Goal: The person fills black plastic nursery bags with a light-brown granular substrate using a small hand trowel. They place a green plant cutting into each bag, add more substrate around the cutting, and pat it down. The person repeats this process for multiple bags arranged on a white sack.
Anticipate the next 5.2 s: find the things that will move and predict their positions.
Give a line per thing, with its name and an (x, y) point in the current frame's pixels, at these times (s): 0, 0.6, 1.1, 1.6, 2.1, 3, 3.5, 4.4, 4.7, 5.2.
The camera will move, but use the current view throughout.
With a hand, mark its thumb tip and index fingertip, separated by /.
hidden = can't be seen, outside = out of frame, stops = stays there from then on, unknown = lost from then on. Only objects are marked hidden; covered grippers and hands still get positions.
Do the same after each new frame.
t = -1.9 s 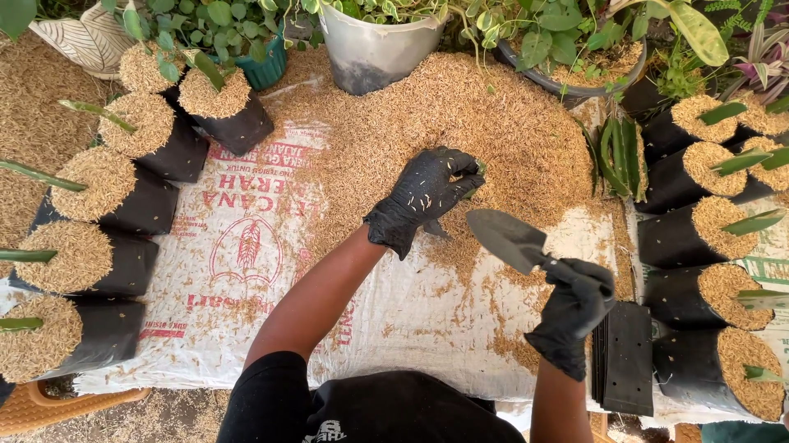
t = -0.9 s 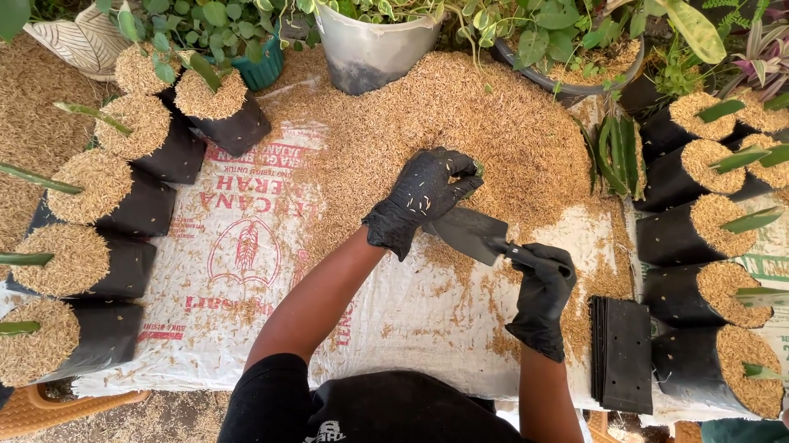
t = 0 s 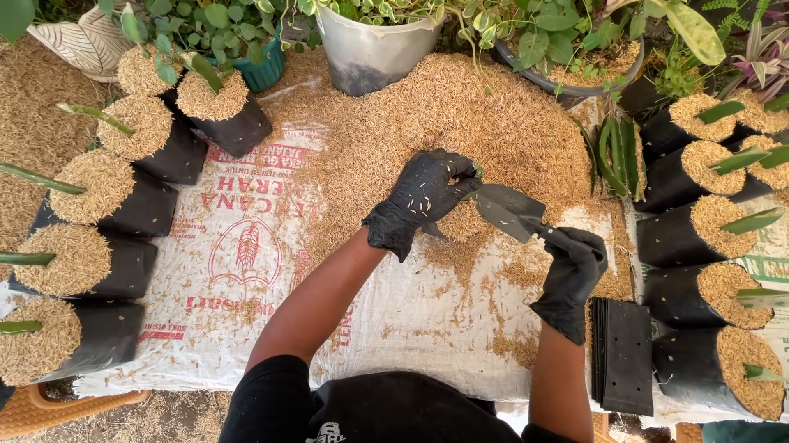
black hand trowel: (528, 223) (511, 186) (537, 220) (525, 238) (500, 239) (495, 241) (483, 242) (520, 210) (540, 198) (526, 239)
left hand: (481, 183)/(473, 178) (481, 182)/(477, 176) (483, 183)/(475, 179) (482, 183)/(474, 180) (483, 183)/(477, 179) (483, 185)/(478, 181) (486, 185)/(477, 181) (484, 185)/(477, 182) (480, 182)/(474, 156) (476, 259)/(417, 207)
right hand: (575, 246)/(577, 237) (552, 196)/(552, 188) (590, 237)/(588, 228) (574, 258)/(574, 250) (547, 256)/(547, 247) (538, 263)/(540, 253) (523, 263)/(524, 252) (565, 235)/(566, 226) (580, 229)/(584, 221) (543, 266)/(543, 254)

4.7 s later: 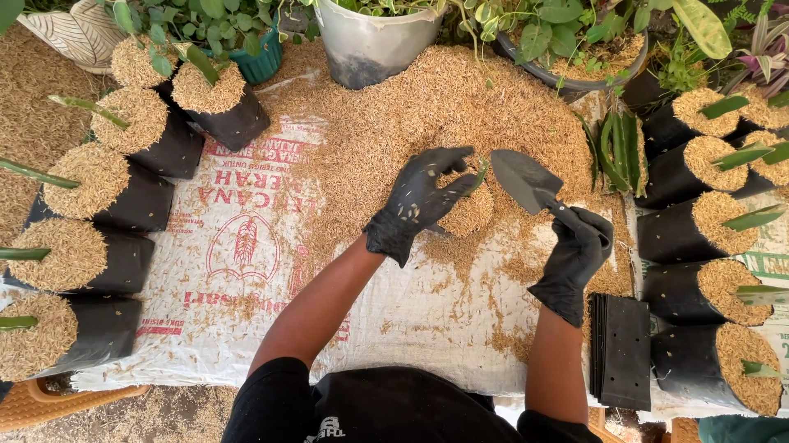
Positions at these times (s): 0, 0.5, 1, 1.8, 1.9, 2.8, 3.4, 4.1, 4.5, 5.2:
black hand trowel: (540, 194) (525, 236) (515, 227) (514, 253) (521, 243) (552, 220) (544, 219) (528, 179) (544, 193) (540, 224)
left hand: (480, 178)/(474, 151) (475, 256)/(416, 203) (487, 255)/(414, 199) (464, 241)/(403, 190) (460, 235)/(407, 181) (460, 243)/(408, 179) (461, 240)/(408, 178) (428, 204)/(398, 159) (499, 180)/(502, 155) (485, 176)/(485, 169)
right hand: (580, 226)/(584, 218) (542, 264)/(543, 251) (524, 243)/(525, 232) (561, 256)/(557, 253) (565, 247)/(562, 244) (608, 231)/(607, 229) (602, 225)/(602, 221) (578, 180)/(578, 171) (602, 194)/(598, 186) (609, 226)/(604, 219)

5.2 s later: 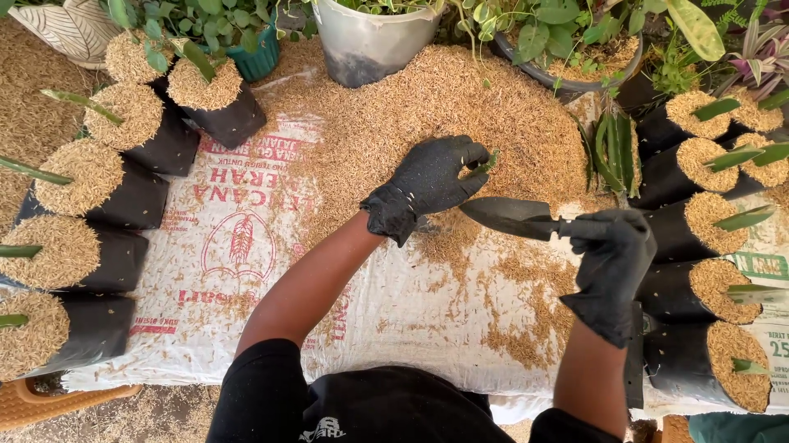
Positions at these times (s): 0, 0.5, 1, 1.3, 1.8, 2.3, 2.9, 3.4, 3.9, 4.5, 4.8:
black hand trowel: (538, 223) (491, 233) (509, 235) (519, 223) (508, 187) (493, 153) (547, 194) (466, 246) (450, 226) (516, 239) (488, 234)
left hand: (483, 175)/(483, 167) (482, 172)/(485, 167) (482, 176)/(486, 170) (479, 182)/(484, 172) (474, 181)/(483, 169) (475, 182)/(487, 167) (455, 191)/(448, 127) (443, 232)/(404, 160) (412, 177)/(425, 166) (470, 233)/(413, 164) (470, 231)/(417, 165)
right hand: (606, 225)/(601, 218) (545, 257)/(541, 247) (566, 256)/(562, 245) (577, 245)/(573, 238) (559, 195)/(553, 186) (526, 142)/(514, 137) (590, 224)/(588, 209) (508, 282)/(494, 268) (484, 262)/(473, 251) (535, 286)/(529, 273) (499, 277)/(496, 264)

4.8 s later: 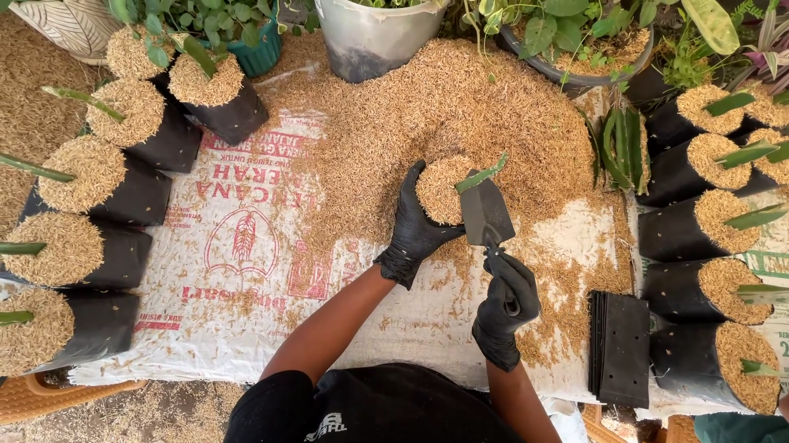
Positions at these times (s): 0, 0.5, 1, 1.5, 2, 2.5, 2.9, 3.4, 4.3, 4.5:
black hand trowel: (491, 234) (506, 236) (497, 252) (520, 247) (485, 253) (469, 279) (469, 279) (469, 279) (477, 260) (474, 250)
black nursery bag with substrate and green cutting: (449, 193) (447, 192) (447, 192) (446, 194) (449, 194) (449, 190) (308, 194) (246, 224) (199, 149) (199, 149)
left hand: (473, 230)/(419, 162) (473, 229)/(414, 161) (473, 226)/(416, 165) (470, 240)/(409, 172) (452, 239)/(412, 178) (449, 234)/(413, 173) (349, 223)/(285, 174) (298, 238)/(220, 216) (239, 186)/(200, 195) (250, 193)/(249, 204)
right hand: (502, 276)/(499, 262) (519, 287)/(517, 271) (505, 299)/(502, 282) (525, 280)/(525, 266) (476, 262)/(490, 248) (441, 226)/(474, 205) (349, 230)/(348, 188) (308, 254)/(294, 208) (474, 293)/(491, 269) (477, 286)/(483, 264)

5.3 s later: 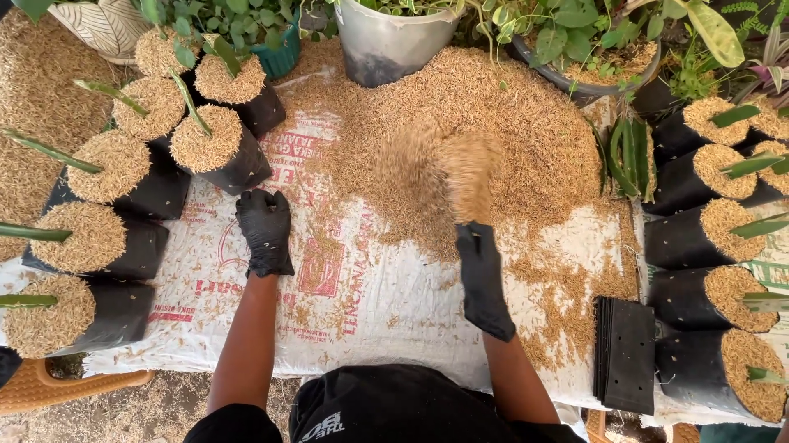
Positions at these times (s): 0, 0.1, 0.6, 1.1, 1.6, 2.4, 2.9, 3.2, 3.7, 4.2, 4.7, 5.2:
black hand trowel: (470, 207) (484, 203) (459, 230) (535, 202) (407, 232) (538, 174) (496, 200) (545, 168) (537, 190) (484, 212) (502, 243) (490, 197)
right hand: (460, 232)/(463, 225) (482, 237)/(487, 226) (468, 263)/(468, 256) (532, 232)/(536, 231) (429, 264)/(427, 250) (531, 189)/(532, 195) (509, 233)/(512, 218) (546, 188)/(551, 188) (532, 204)/(532, 209) (481, 244)/(484, 239) (508, 285)/(506, 275) (500, 229)/(505, 218)

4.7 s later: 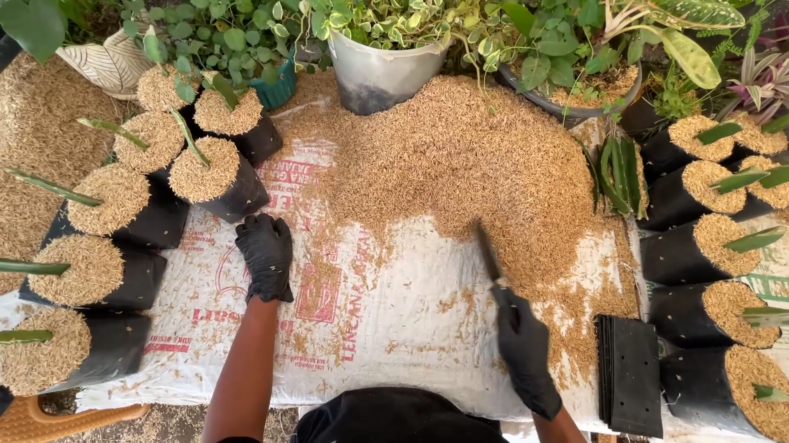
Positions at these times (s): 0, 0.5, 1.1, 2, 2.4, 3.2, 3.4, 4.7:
black hand trowel: (493, 268) (478, 220) (499, 220) (527, 182) (564, 182) (455, 248) (489, 244) (444, 259)
right hand: (504, 307)/(502, 297) (494, 251)/(498, 240) (497, 235)/(500, 233) (525, 201)/(534, 198) (577, 215)/(571, 204) (462, 272)/(466, 263) (491, 261)/(495, 263) (453, 292)/(453, 278)

